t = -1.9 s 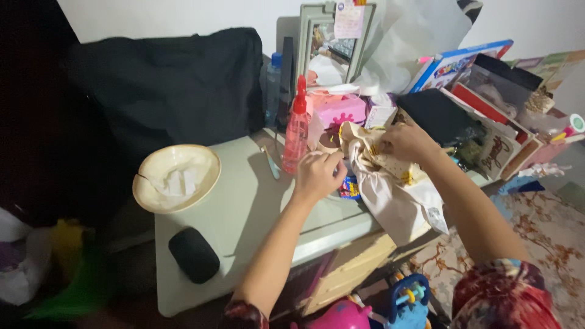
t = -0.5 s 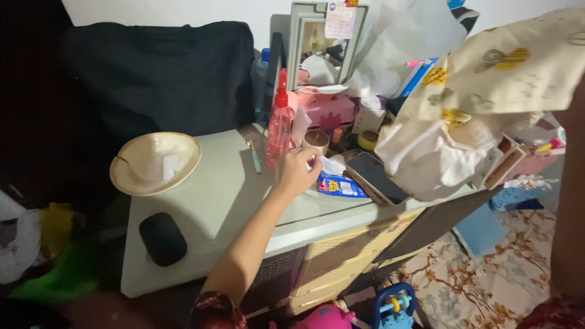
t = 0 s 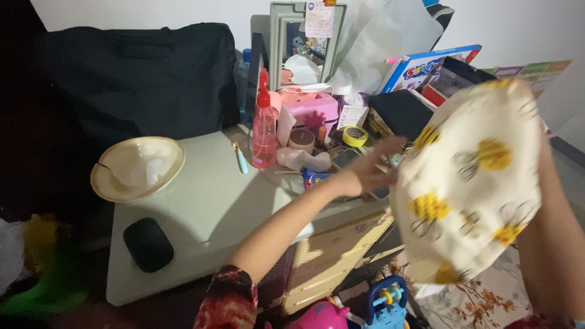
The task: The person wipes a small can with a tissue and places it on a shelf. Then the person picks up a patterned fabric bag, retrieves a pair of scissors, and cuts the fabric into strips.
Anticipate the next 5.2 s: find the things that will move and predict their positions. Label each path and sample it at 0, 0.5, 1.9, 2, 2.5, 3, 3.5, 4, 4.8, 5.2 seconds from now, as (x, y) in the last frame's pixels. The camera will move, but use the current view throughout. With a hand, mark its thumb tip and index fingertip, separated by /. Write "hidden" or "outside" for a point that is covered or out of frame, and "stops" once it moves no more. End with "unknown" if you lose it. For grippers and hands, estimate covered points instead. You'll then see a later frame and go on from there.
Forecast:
cream bee-print fabric: (468, 183) (364, 200) (301, 215) (301, 219) (315, 220) (298, 219) (314, 208) (361, 183) (406, 205) (493, 241)
left hand: (401, 181)/(404, 144) (348, 159)/(351, 147) (298, 186)/(307, 177) (301, 188)/(310, 178) (308, 194)/(308, 177) (294, 189)/(304, 178) (305, 164)/(307, 135) (332, 144)/(332, 118) (421, 165)/(424, 139) (499, 186)/(519, 163)
right hand: (493, 118)/(491, 111) (434, 172)/(426, 159) (344, 186)/(337, 168) (332, 205)/(327, 182) (361, 197)/(359, 186) (331, 245)/(314, 215) (327, 173)/(319, 161) (409, 98)/(402, 94) (499, 166)/(494, 153) outside

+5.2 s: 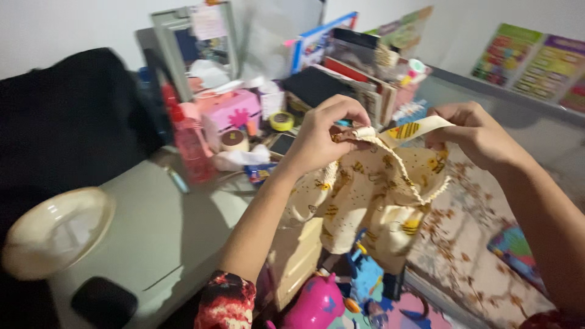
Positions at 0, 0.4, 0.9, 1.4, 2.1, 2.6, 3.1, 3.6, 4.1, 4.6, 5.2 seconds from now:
cream bee-print fabric: (375, 187) (431, 213) (564, 296) outside outside hidden hidden hidden hidden hidden hidden
left hand: (359, 143)/(362, 121) (444, 166)/(451, 149) (559, 230)/outside outside unknown
right hand: (431, 135)/(428, 140) (522, 188)/(525, 177) outside outside unknown

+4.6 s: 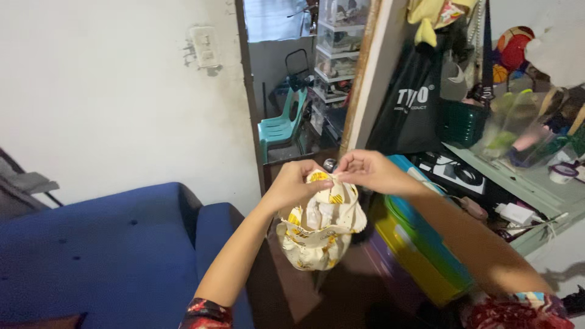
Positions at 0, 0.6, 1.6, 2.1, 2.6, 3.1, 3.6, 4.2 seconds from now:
cream bee-print fabric: (320, 224) (336, 188) (355, 172) (352, 170) (349, 169) (348, 172) (351, 176) (360, 190)
green-handled scissors: (498, 144) (498, 144) (498, 144) (498, 144) (498, 144) (498, 144) (499, 111) (497, 43)
left hand: (330, 184)/(324, 178) (335, 150)/(334, 145) (354, 135)/(349, 130) (354, 134)/(347, 130) (351, 135)/(345, 131) (350, 139)/(343, 136) (352, 139)/(345, 137) (350, 132)/(347, 132)
right hand: (344, 178)/(341, 172) (490, 86)/(485, 82) (487, 92)/(492, 96) (513, 77)/(519, 70) (501, 100)/(508, 96) (484, 116)/(491, 117) (488, 93)/(495, 96) (478, 42)/(475, 54)

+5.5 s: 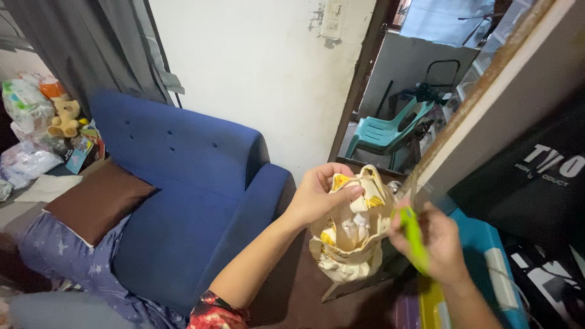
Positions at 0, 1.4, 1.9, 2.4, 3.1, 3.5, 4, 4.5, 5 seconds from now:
cream bee-print fabric: (352, 224) (335, 243) (315, 247) (289, 198) (353, 135) (376, 109) (393, 99) (414, 86) (420, 86)
green-handled scissors: (410, 228) (379, 221) (367, 190) (330, 142) (381, 75) (424, 48) (427, 33) (445, 35) (451, 35)
left hand: (358, 189)/(357, 178) (338, 213)/(343, 196) (330, 215)/(315, 200) (303, 182)/(316, 162) (364, 93)/(362, 89) (387, 81)/(389, 80) (408, 72)/(413, 70) (418, 62)/(420, 54) (418, 58)/(422, 60)
right hand: (395, 235)/(393, 206) (359, 221)/(371, 203) (349, 198)/(361, 185) (324, 164)/(333, 148) (384, 94)/(378, 94) (417, 90)/(430, 79) (419, 76)/(431, 66) (425, 70)/(432, 64) (431, 65)/(440, 56)

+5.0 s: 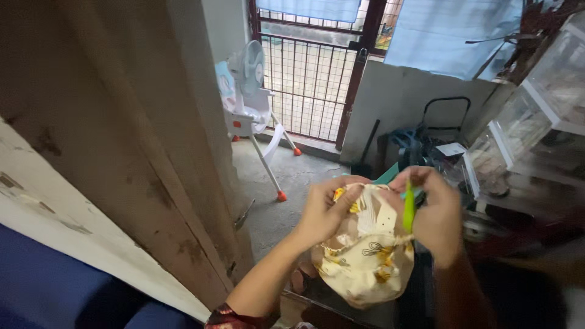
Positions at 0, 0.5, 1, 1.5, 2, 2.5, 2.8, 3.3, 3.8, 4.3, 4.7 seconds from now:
cream bee-print fabric: (366, 247) (363, 227) (369, 239) (375, 237) (371, 242) (360, 244) (344, 253) (350, 255) (339, 245) (314, 225) (334, 252)
green-handled scissors: (409, 199) (385, 245) (384, 246) (383, 250) (383, 248) (385, 240) (385, 240) (382, 240) (379, 240) (373, 239) (378, 239)
left hand: (359, 189)/(370, 185) (351, 189)/(367, 182) (360, 200)/(372, 189) (365, 204)/(371, 197) (371, 209)/(374, 201) (372, 211)/(371, 199) (362, 216)/(368, 198) (369, 218)/(377, 198) (367, 222)/(366, 200) (362, 222)/(357, 200) (363, 223)/(370, 209)
right hand: (386, 193)/(402, 180) (392, 265)/(366, 258) (388, 269)/(368, 254) (365, 265)/(369, 251) (380, 268)/(367, 248) (374, 255)/(369, 241) (392, 258)/(370, 246) (377, 255)/(364, 244) (385, 258)/(364, 247) (361, 251)/(357, 244) (402, 252)/(366, 254)

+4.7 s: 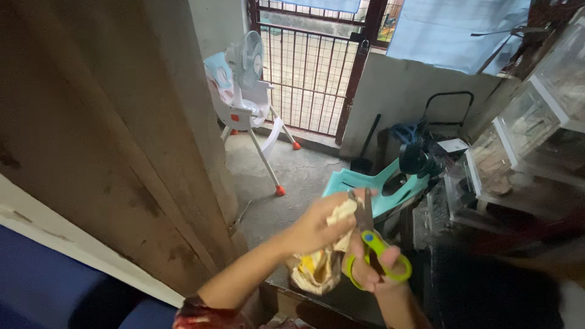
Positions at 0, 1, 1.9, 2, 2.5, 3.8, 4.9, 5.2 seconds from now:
cream bee-print fabric: (324, 251) (315, 240) (313, 242) (309, 239) (314, 242) (323, 251) (316, 250) (323, 249)
green-handled scissors: (369, 239) (355, 237) (356, 241) (356, 241) (355, 240) (367, 236) (367, 237) (415, 241)
left hand: (354, 223)/(361, 208) (343, 227)/(336, 209) (347, 230)/(345, 203) (348, 229)/(345, 204) (356, 228)/(356, 215) (357, 206)/(364, 195) (355, 212)/(365, 206) (350, 201)/(369, 197)
right hand: (392, 252)/(357, 253) (340, 248)/(341, 248) (354, 252)/(341, 252) (347, 249)/(342, 254) (338, 248)/(340, 243) (355, 238)/(348, 238) (368, 253)/(349, 235) (379, 240)/(395, 211)

